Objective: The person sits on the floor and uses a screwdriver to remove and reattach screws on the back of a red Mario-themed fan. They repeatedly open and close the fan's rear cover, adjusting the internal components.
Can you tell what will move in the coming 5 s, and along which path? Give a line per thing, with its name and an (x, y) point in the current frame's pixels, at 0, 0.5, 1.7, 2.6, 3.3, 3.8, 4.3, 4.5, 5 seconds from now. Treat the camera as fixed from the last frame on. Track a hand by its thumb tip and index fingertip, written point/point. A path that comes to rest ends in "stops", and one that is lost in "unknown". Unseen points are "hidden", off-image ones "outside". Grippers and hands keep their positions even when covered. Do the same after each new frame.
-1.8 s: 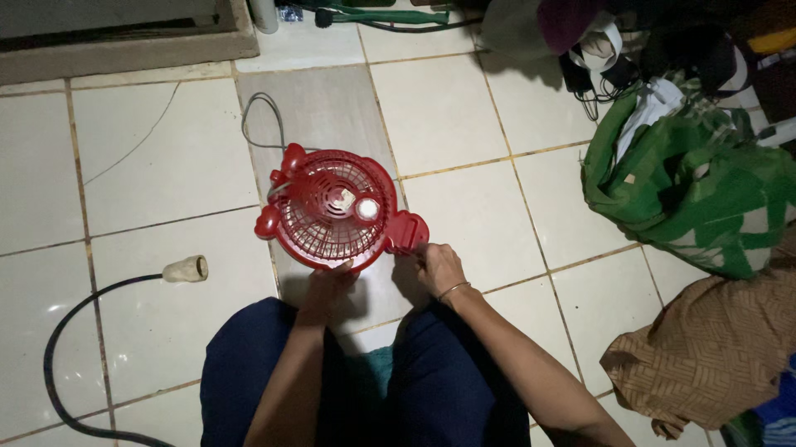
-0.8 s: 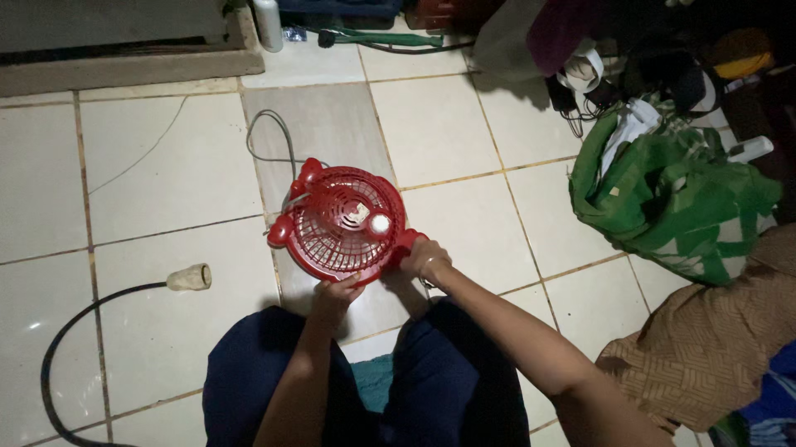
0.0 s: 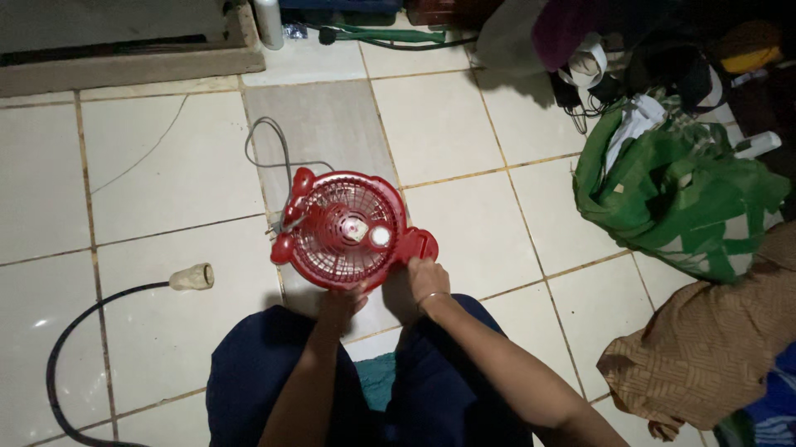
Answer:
left hand: (360, 303)/(364, 297) (357, 287)/(336, 294) (391, 318)/(394, 291) (383, 289)/(366, 255) (311, 285)/(296, 263) (316, 289)/(304, 270) (316, 290)/(305, 279) (315, 292)/(310, 284) (317, 294)/(309, 276)
right hand: (417, 266)/(417, 269) (414, 278)/(411, 274) (416, 272)/(417, 272) (411, 252)/(428, 253) (426, 253)/(416, 247) (426, 244)/(429, 250) (423, 261)/(423, 260) (425, 244)/(426, 246) (425, 257)/(433, 254)

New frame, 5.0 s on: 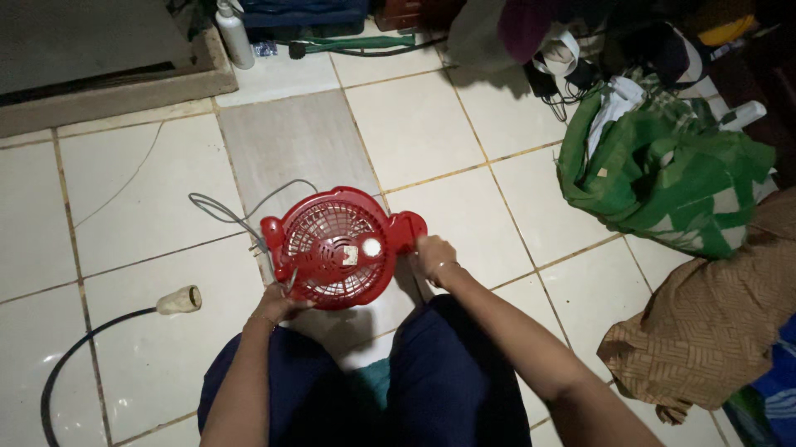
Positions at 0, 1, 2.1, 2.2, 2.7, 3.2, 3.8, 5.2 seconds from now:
right hand: (413, 258)/(422, 254) (419, 256)/(419, 251) (407, 247)/(417, 246) (421, 239)/(428, 241) (413, 254)/(409, 249) (415, 245)/(421, 245) (416, 246)/(422, 244) (411, 257)/(414, 257)

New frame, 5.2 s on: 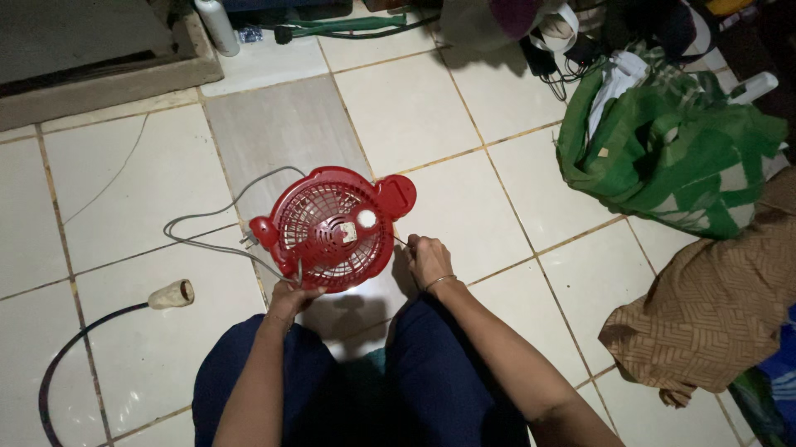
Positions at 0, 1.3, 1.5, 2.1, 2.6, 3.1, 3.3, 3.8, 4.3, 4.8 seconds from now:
left hand: (321, 290)/(311, 279) (325, 289)/(318, 280) (327, 288)/(318, 282) (331, 286)/(326, 276) (331, 287)/(324, 286) (331, 288)/(326, 282) (332, 288)/(325, 286) stops
right hand: (406, 248)/(410, 248) (410, 229)/(408, 234) (411, 230)/(411, 236) (403, 234)/(401, 229) (398, 234)/(406, 232) (404, 229)/(409, 225) (404, 232)/(404, 232) (402, 234)/(401, 236) (403, 244)/(407, 231) (418, 246)/(410, 243)

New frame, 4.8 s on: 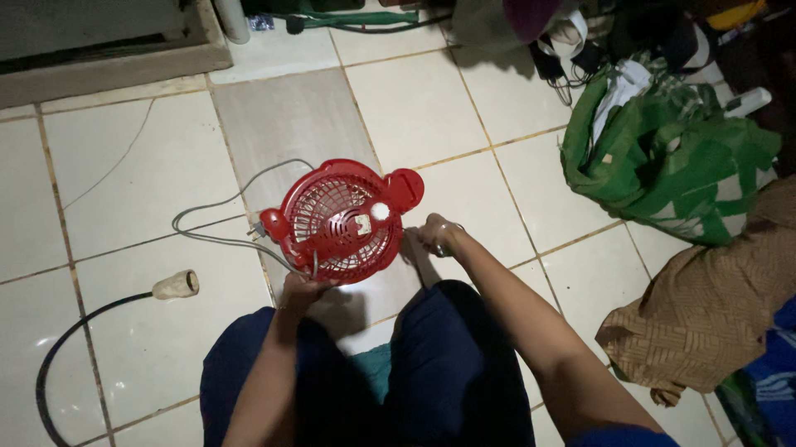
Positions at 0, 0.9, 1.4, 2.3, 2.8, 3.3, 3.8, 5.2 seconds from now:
yellow-handled screwdriver: (412, 228) (401, 271) (384, 269) (400, 260) (402, 260) (391, 262) hidden (402, 257)
right hand: (423, 241)/(415, 237) (410, 284)/(411, 274) (398, 277)/(397, 277) (398, 259)/(410, 263) (410, 257)/(417, 259) (402, 270)/(403, 267) (410, 261)/(411, 253) (399, 259)/(409, 259)

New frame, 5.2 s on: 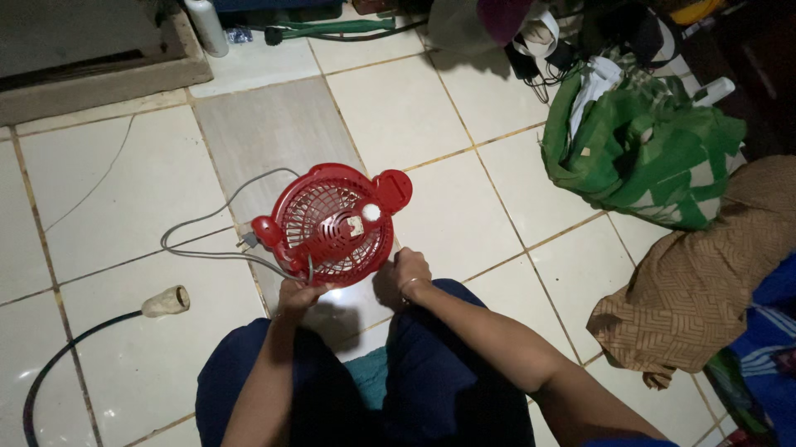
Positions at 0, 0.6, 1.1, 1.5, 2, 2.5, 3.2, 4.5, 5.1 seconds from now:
yellow-handled screwdriver: (391, 262) (388, 284) (350, 297) (350, 295) (352, 286) hidden hidden hidden (358, 289)
left hand: (326, 287)/(326, 281) (320, 284)/(318, 272) (332, 295)/(329, 286) (325, 288)/(329, 287) (326, 285)/(328, 282) (327, 285)/(331, 280) (327, 284)/(330, 286) (334, 278)/(334, 276) (314, 274)/(304, 266)
right hand: (387, 264)/(398, 264) (395, 291)/(401, 289) (358, 311)/(363, 307) (347, 308)/(359, 305) (359, 299)/(363, 291) (356, 298)/(361, 289) (330, 300)/(342, 296) (360, 279)/(360, 280) (362, 285)/(371, 286)

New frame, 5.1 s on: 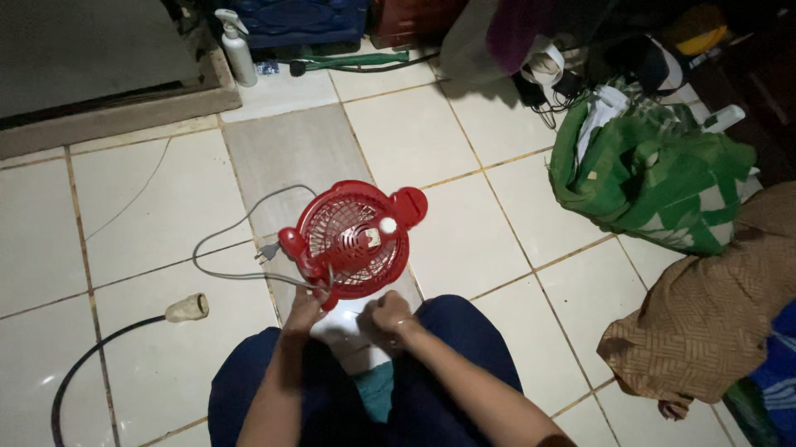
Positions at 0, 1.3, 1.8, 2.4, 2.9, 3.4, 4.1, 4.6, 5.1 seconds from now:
red Mario-themed fan: (352, 241) (343, 251) (343, 253) (337, 255) (329, 234) (334, 231) (340, 218) (324, 214) (329, 209)
yellow-handled screwdriver: (369, 307) (407, 236) (408, 235) (420, 248) (363, 166) (349, 148) (410, 182) (396, 192) (374, 220)
left hand: (327, 291)/(318, 283) (284, 275)/(287, 274) (274, 277)/(282, 279) (279, 273)/(301, 269) (306, 273)/(320, 269) (280, 245)/(298, 266) (325, 174)/(305, 150) (278, 164)/(266, 141) (279, 164)/(267, 143)
right hand: (373, 303)/(382, 304) (404, 247)/(410, 239) (416, 242)/(427, 225) (412, 266)/(421, 270) (348, 199)/(376, 196) (333, 174)/(360, 171) (405, 197)/(402, 209) (388, 208)/(392, 202) (374, 230)/(372, 218)

